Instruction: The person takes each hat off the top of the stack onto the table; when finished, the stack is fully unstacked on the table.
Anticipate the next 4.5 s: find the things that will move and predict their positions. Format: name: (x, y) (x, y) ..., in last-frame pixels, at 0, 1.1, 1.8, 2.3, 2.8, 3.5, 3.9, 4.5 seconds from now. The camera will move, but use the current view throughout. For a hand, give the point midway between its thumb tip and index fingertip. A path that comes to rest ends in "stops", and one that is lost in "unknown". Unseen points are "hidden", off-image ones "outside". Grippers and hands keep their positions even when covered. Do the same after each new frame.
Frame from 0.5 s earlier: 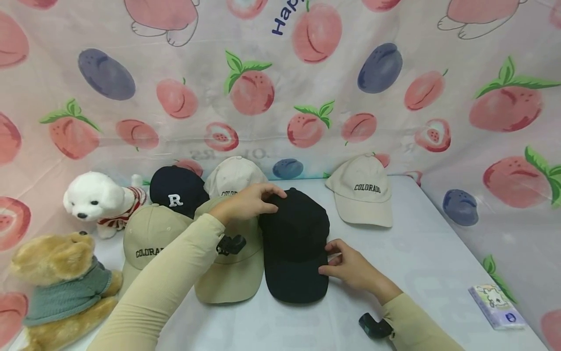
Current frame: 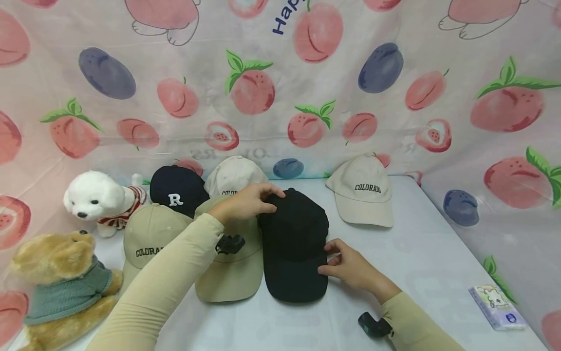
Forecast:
cream COLORADO baseball cap: (362, 190) (362, 190) (362, 190) (360, 189) (347, 189) (323, 189) (315, 189) (312, 187)
right hand: (323, 260) (345, 243) (383, 212) (379, 209) (364, 208) (342, 208) (336, 208) (334, 208)

